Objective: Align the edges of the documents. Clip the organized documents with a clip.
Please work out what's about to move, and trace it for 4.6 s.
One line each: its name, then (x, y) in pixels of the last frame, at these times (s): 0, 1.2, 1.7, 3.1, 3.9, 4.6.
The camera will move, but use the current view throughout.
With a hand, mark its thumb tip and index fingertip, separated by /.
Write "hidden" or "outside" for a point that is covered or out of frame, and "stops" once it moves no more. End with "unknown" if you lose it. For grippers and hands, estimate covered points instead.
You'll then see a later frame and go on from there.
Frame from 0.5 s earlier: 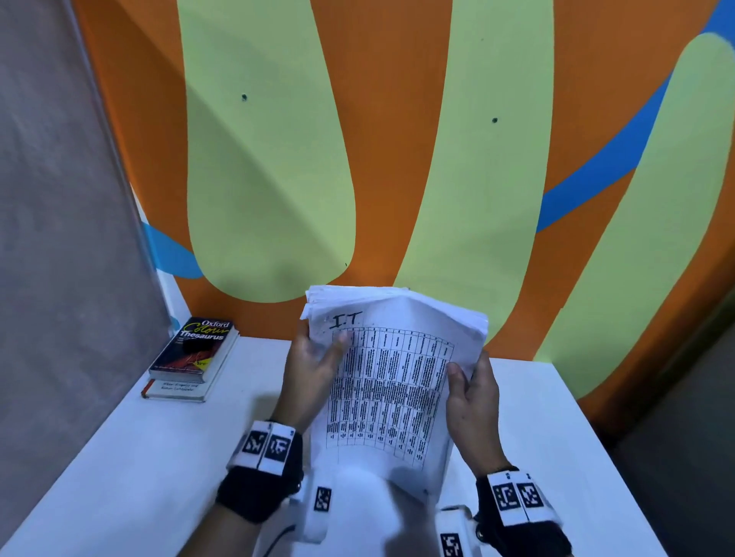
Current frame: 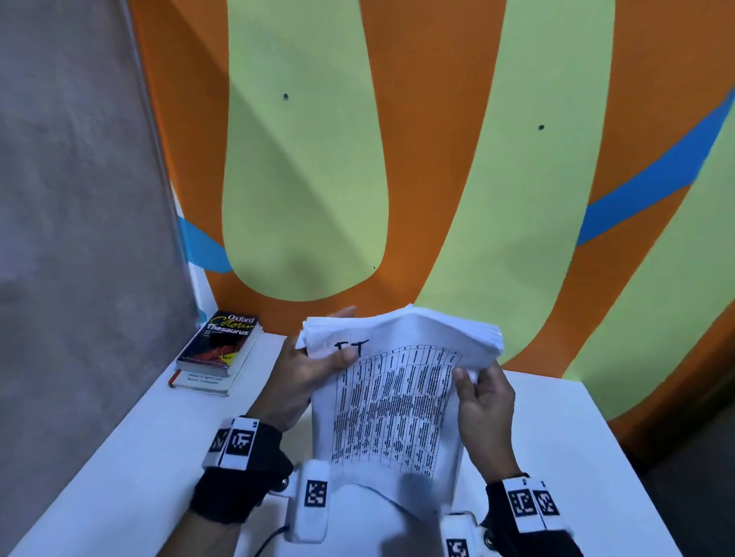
stack of printed documents: (393, 408) (32, 370) (66, 370) (416, 374) (438, 394) (440, 393)
black binder clip: hidden hidden (235, 343) (531, 327) (467, 310) (467, 307)
left hand: (359, 350)/(356, 315) outside (23, 320)/(30, 315) (412, 303)/(411, 315) (439, 329)/(422, 342) (439, 316)/(434, 331)
right hand: (457, 372)/(458, 367) (215, 383)/(215, 363) (230, 333)/(232, 350) (512, 348)/(517, 302) (480, 314)/(477, 284) (472, 323)/(463, 259)

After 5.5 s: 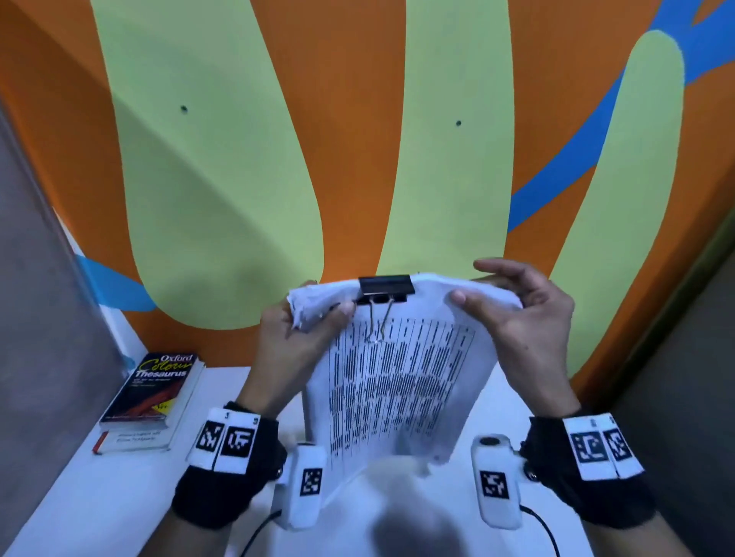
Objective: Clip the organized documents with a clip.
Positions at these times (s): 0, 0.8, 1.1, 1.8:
stack of printed documents: (393, 385) (375, 415) (374, 454) (365, 441)
black binder clip: (385, 288) (360, 305) (362, 361) (350, 368)
left hand: (352, 303)/(354, 302) (330, 429)/(327, 406) (333, 450)/(321, 434) (301, 480)/(314, 457)
right hand: (455, 295)/(474, 269) (428, 433)/(431, 436) (425, 459)/(430, 455) (429, 471)/(419, 461)

